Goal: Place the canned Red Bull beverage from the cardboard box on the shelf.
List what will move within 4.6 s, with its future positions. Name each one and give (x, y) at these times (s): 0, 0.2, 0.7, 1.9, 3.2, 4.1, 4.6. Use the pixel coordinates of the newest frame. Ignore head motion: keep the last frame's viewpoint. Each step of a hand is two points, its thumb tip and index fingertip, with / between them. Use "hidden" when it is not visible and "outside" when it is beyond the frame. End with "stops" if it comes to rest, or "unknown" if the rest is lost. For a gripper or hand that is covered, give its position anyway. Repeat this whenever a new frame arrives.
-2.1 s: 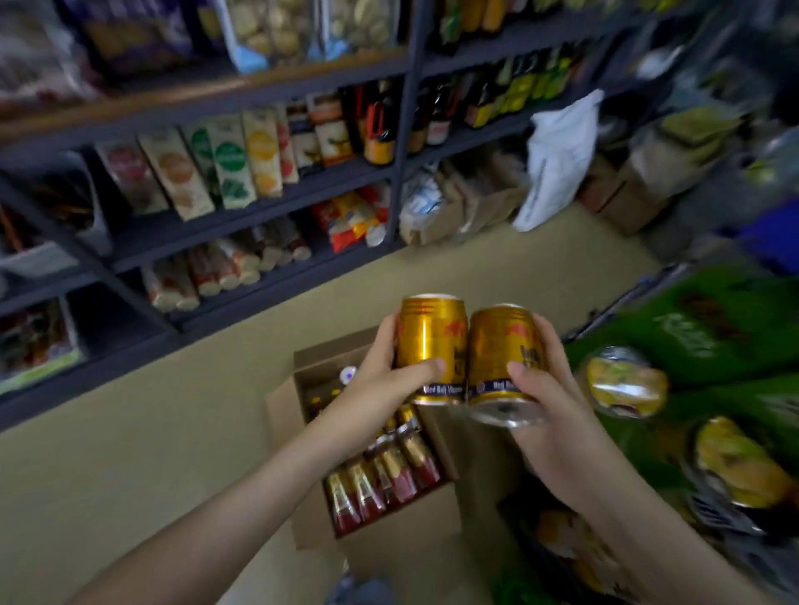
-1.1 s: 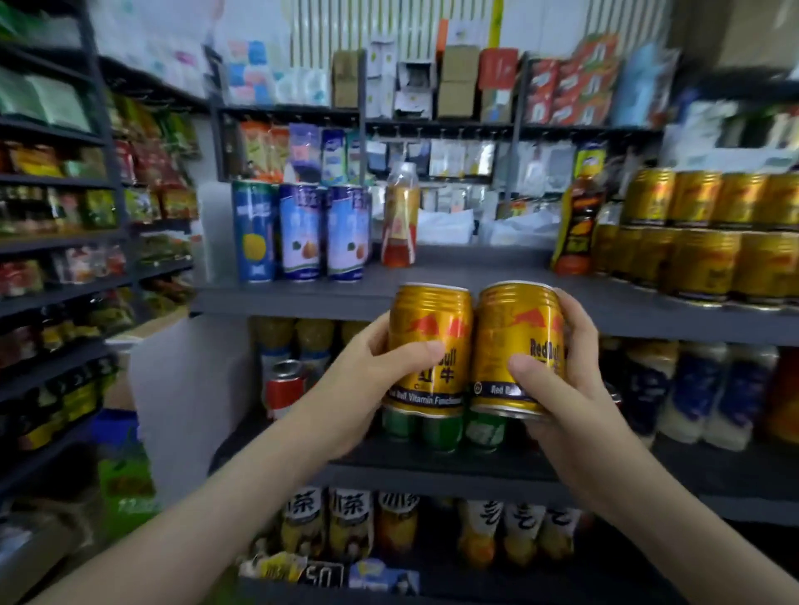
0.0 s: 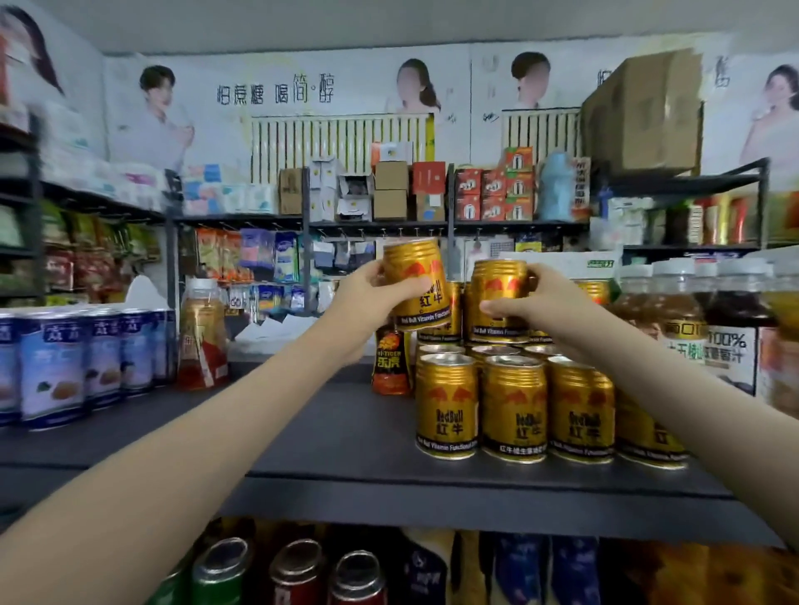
gold Red Bull can: (417, 283) (429, 302) (440, 313) (447, 312) hidden hidden hidden
left hand: (431, 284)/(419, 268) (446, 301)/(437, 281) (457, 311)/(442, 290) (388, 341)/(387, 289) unknown
right hand: (473, 311)/(500, 279) (476, 322)/(500, 280) (478, 328)/(505, 274) (436, 325)/(440, 261) outside outside outside

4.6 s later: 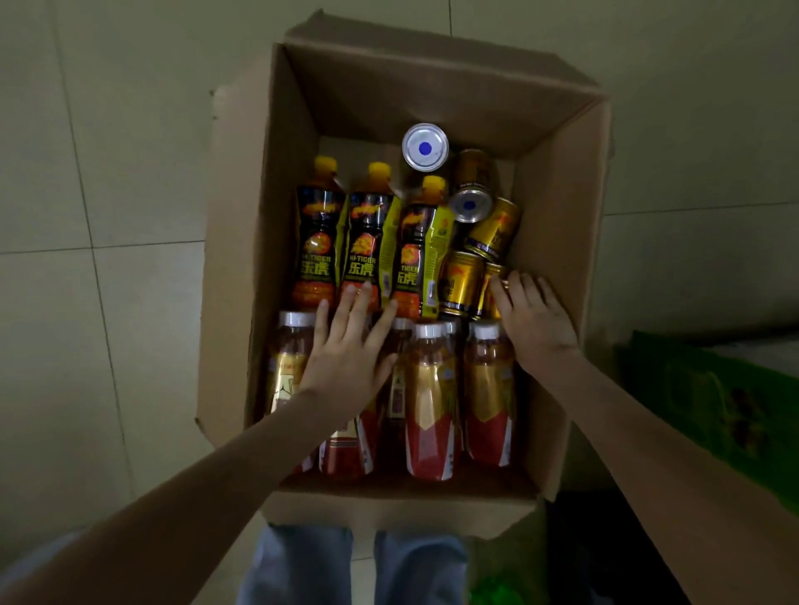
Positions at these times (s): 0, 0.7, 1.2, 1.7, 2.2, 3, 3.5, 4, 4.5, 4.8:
gold Red Bull can: (461, 283) (419, 287) (358, 270) (359, 269) (357, 259) hidden hidden hidden hidden hidden
gold Red Bull can: (491, 291) (491, 291) (484, 281) (479, 285) (484, 256) hidden hidden hidden hidden hidden
left hand: (393, 348)/(387, 298) (433, 304)/(415, 263) (384, 283)/(336, 256) (382, 283)/(338, 263) (387, 270)/(354, 250) unknown
right hand: (512, 324)/(497, 268) (422, 332)/(420, 235) (429, 290)/(443, 242) (436, 314)/(459, 240) (453, 294)/(498, 225) unknown

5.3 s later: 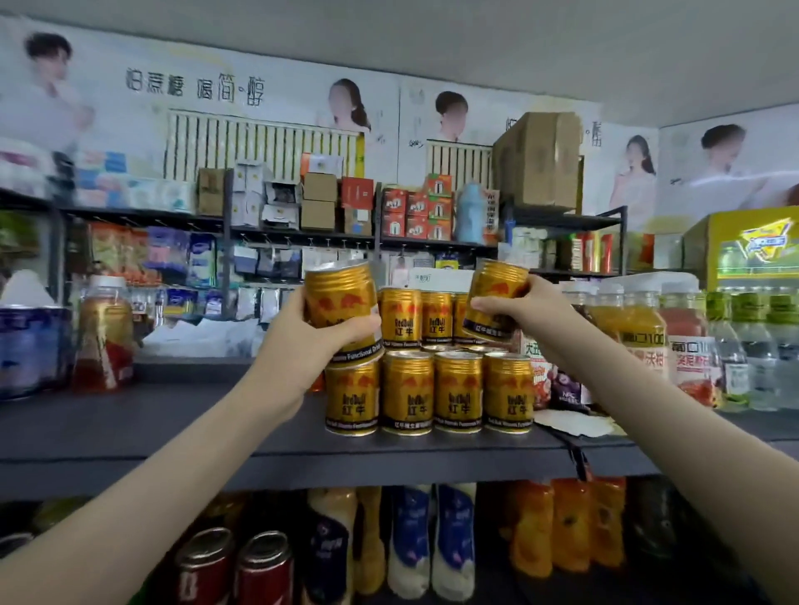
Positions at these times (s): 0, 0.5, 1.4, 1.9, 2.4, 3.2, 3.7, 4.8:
gold Red Bull can: (343, 312) (353, 309) (475, 303) (489, 319) (488, 321) hidden hidden hidden
gold Red Bull can: (494, 301) (450, 316) hidden hidden hidden hidden hidden hidden
left hand: (380, 320)/(353, 286) (388, 316)/(358, 286) (489, 316)/(433, 252) (403, 380)/(386, 346) (384, 394)/(381, 344) outside unknown
right hand: (468, 302)/(484, 286) (428, 325)/(451, 316) (467, 303)/(465, 293) (479, 313)/(482, 312) (478, 339)/(497, 287) outside unknown

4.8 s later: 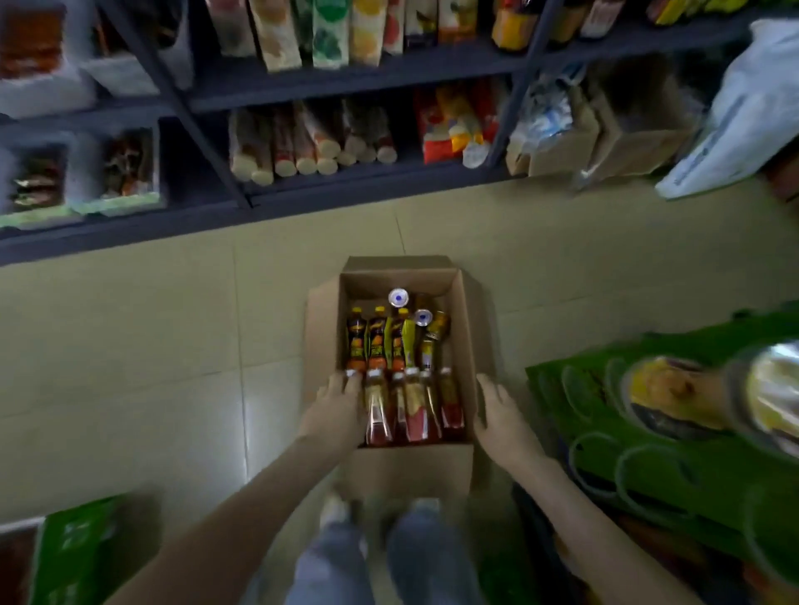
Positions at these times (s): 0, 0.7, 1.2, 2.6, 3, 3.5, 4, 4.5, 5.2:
gold Red Bull can: (423, 311) (423, 311) (418, 303) (344, 318) (382, 240) hidden hidden hidden hidden
gold Red Bull can: (398, 299) (398, 299) (398, 299) (385, 291) (498, 230) hidden hidden hidden hidden
left hand: (363, 407)/(358, 372) (399, 334)/(393, 316) (395, 319)/(390, 308) (357, 315)/(359, 315) (417, 241)/(427, 252) unknown
right hand: (473, 415)/(478, 370) (421, 329)/(425, 304) (416, 324)/(424, 299) (382, 298)/(405, 295) (508, 260)/(466, 253) unknown

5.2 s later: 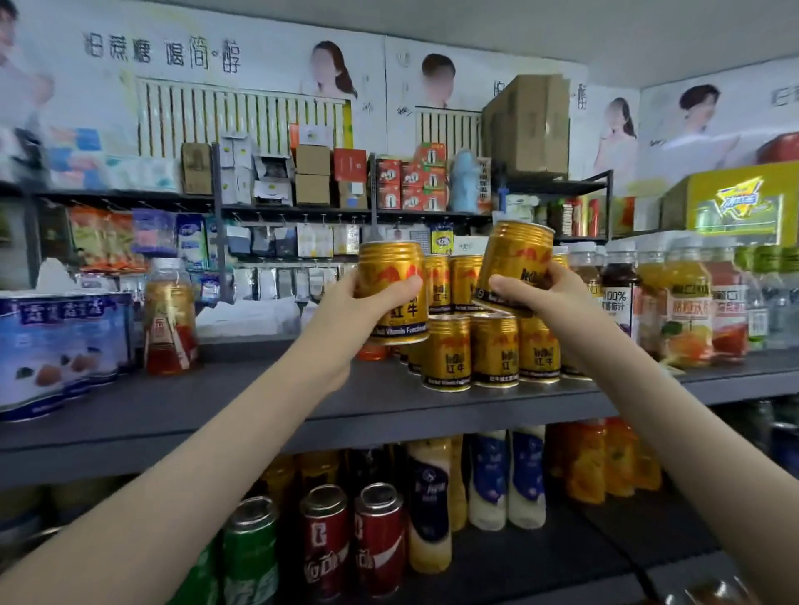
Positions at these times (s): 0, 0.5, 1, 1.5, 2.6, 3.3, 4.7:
gold Red Bull can: (392, 292) (450, 282) (450, 280) (456, 282) hidden hidden hidden
gold Red Bull can: (513, 267) (494, 280) (492, 282) (493, 282) hidden hidden hidden
left hand: (423, 282)/(407, 268) (478, 275)/(449, 265) (475, 302)/(428, 240) (476, 310)/(436, 245) unknown
right hand: (486, 281)/(501, 265) (486, 293)/(493, 275) (475, 309)/(507, 230) (477, 305)/(506, 241) unknown

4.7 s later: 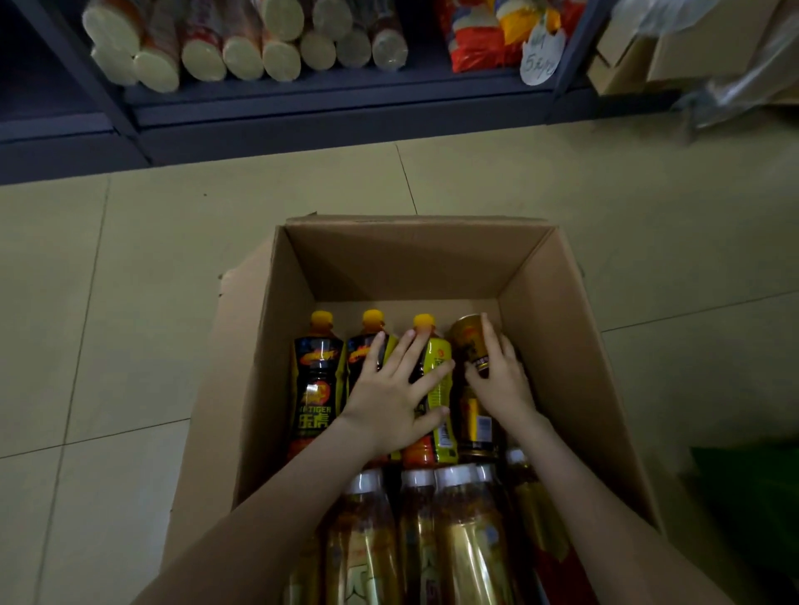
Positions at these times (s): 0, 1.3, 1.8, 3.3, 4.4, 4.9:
gold Red Bull can: (472, 343) (408, 345) (410, 345) hidden hidden hidden
gold Red Bull can: (478, 422) (478, 418) (486, 408) hidden hidden hidden
left hand: (448, 404)/(449, 360) (427, 345)/(389, 295) (429, 345)/(392, 297) unknown
right hand: (466, 362)/(484, 311) (472, 413)/(458, 378) (465, 417)/(470, 365) unknown

